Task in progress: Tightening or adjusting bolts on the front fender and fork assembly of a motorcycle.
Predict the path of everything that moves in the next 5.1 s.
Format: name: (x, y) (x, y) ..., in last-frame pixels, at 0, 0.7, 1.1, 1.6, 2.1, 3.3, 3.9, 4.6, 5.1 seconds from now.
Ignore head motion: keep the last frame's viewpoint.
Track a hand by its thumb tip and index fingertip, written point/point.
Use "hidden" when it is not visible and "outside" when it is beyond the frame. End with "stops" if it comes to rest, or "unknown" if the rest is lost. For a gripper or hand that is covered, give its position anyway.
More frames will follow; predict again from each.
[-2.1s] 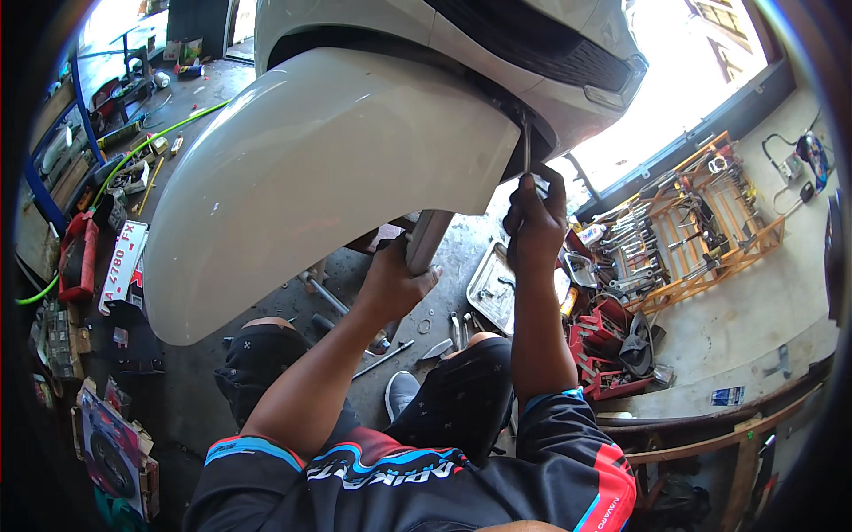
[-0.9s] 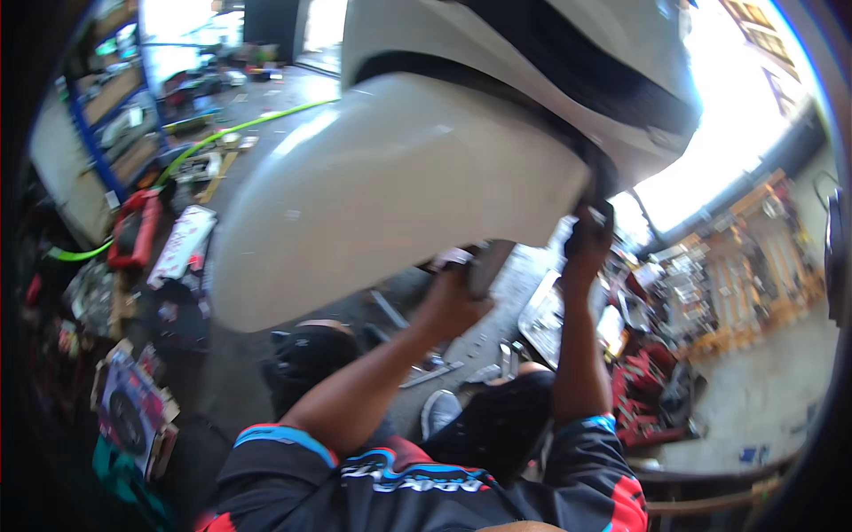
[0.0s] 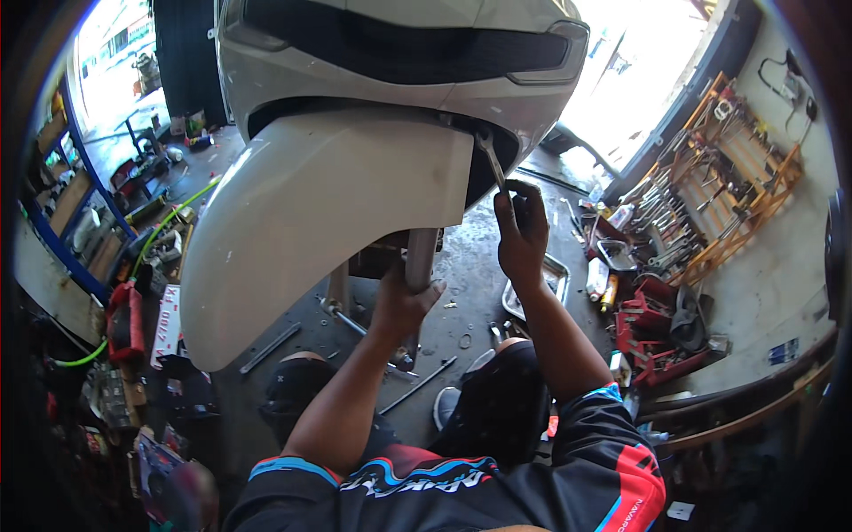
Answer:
silver open-end wrench: (497, 169) (503, 149) (474, 166) (504, 147) (506, 155) hidden (497, 158) (513, 149) (510, 151)
right hand: (500, 196)/(505, 188) (508, 169)/(507, 168) (477, 197)/(471, 195) (510, 173)/(511, 171) (508, 176)/(501, 185) (519, 162)/(515, 160) (508, 184)/(492, 188) (518, 176)/(513, 177) (515, 178)/(510, 180)

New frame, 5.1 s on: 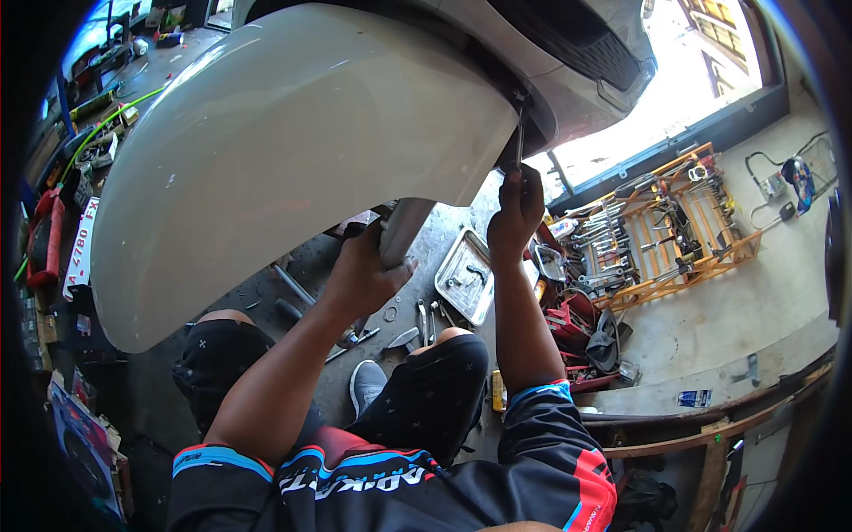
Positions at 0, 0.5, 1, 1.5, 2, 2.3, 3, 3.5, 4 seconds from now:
right hand: (515, 171)/(507, 171) (514, 156)/(507, 156) (512, 164)/(498, 172) (518, 163)/(505, 182) (524, 157)/(512, 170) (513, 157)/(510, 162) (513, 171)/(525, 159) (511, 164)/(512, 158) (509, 167)/(517, 162)

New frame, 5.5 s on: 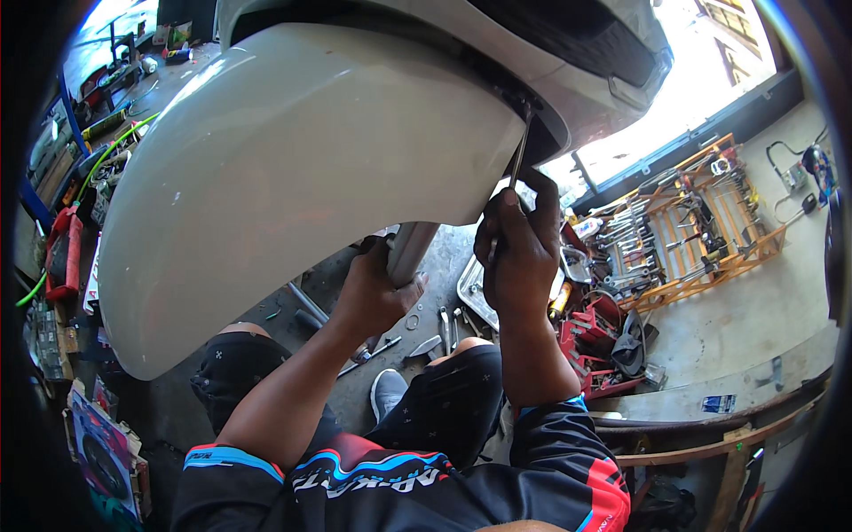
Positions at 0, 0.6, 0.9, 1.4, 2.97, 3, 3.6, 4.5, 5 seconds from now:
silver open-end wrench: (518, 162) (534, 144) (541, 141) (537, 141) (519, 163) (519, 165) (537, 144) (530, 159) (527, 153)
right hand: (513, 191)/(511, 173) (529, 168)/(538, 163) (534, 160)/(554, 166) (532, 156)/(551, 168) (510, 192)/(497, 181) (508, 193)/(497, 181) (530, 167)/(534, 162) (537, 173)/(526, 173) (538, 164)/(523, 163)

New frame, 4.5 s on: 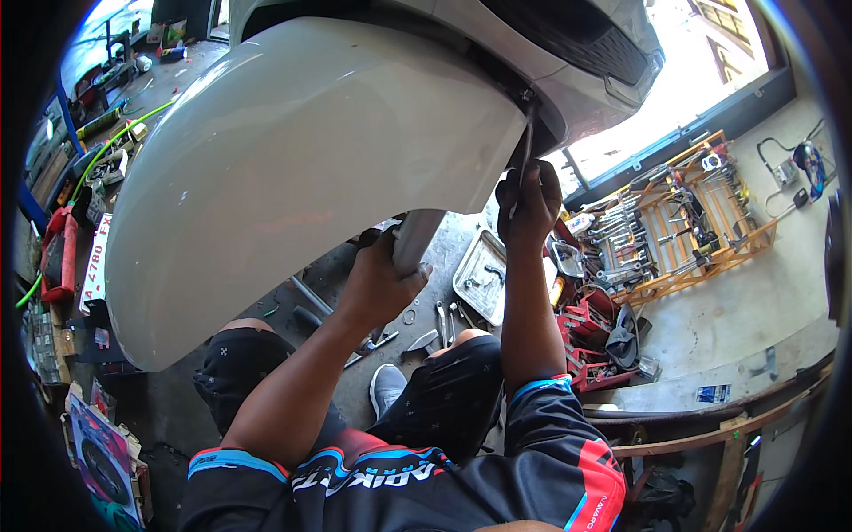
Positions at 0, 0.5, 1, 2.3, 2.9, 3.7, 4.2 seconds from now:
right hand: (533, 166)/(522, 167) (535, 158)/(520, 157) (516, 180)/(500, 191) (531, 162)/(507, 169) (524, 180)/(505, 186) (524, 165)/(518, 154) (515, 169)/(507, 164)

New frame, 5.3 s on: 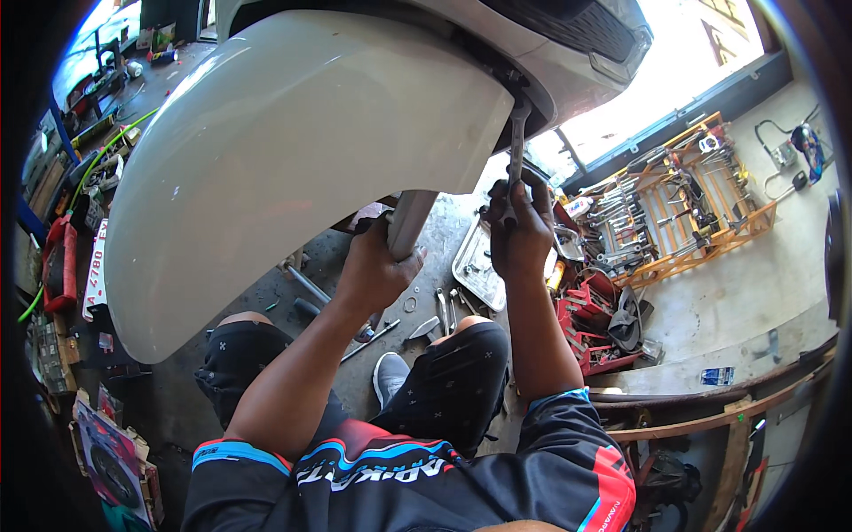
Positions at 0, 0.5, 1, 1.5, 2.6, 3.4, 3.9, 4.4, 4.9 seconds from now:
silver open-end wrench: (516, 154) (511, 141) (514, 138) (512, 137) (521, 124) (520, 133) (511, 116) (517, 140) (517, 124)
right hand: (521, 182)/(514, 169) (521, 158)/(511, 151) (522, 156)/(516, 141) (531, 158)/(511, 143) (524, 145)/(525, 137) (534, 159)/(523, 132) (525, 146)/(509, 130) (514, 172)/(522, 150) (515, 148)/(521, 129)

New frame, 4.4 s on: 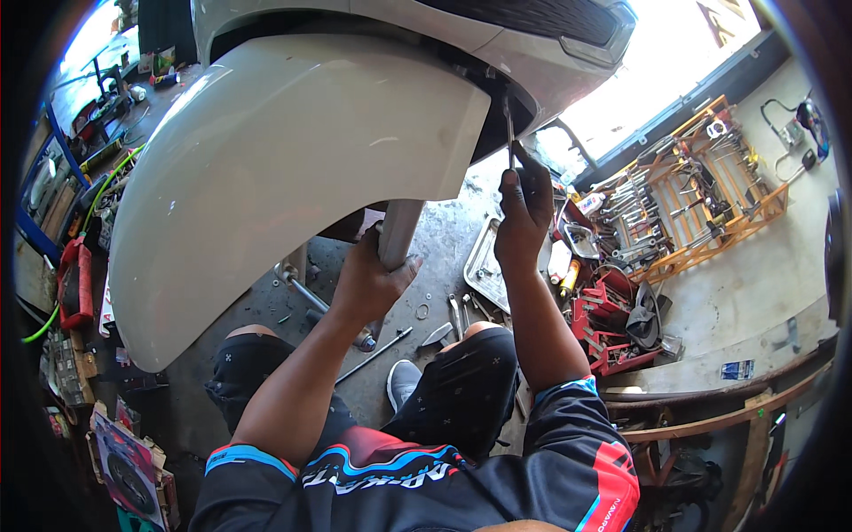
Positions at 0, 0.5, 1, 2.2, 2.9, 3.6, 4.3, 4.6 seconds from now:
silver open-end wrench: (510, 141) (509, 124) (502, 139) (509, 140) (510, 130) (510, 134) (498, 119) (507, 121)
right hand: (509, 174)/(516, 150) (508, 149)/(513, 129) (508, 157)/(504, 124) (505, 161)/(513, 139) (508, 154)/(517, 148) (516, 152)/(519, 147) (492, 145)/(500, 126) (501, 145)/(508, 136)

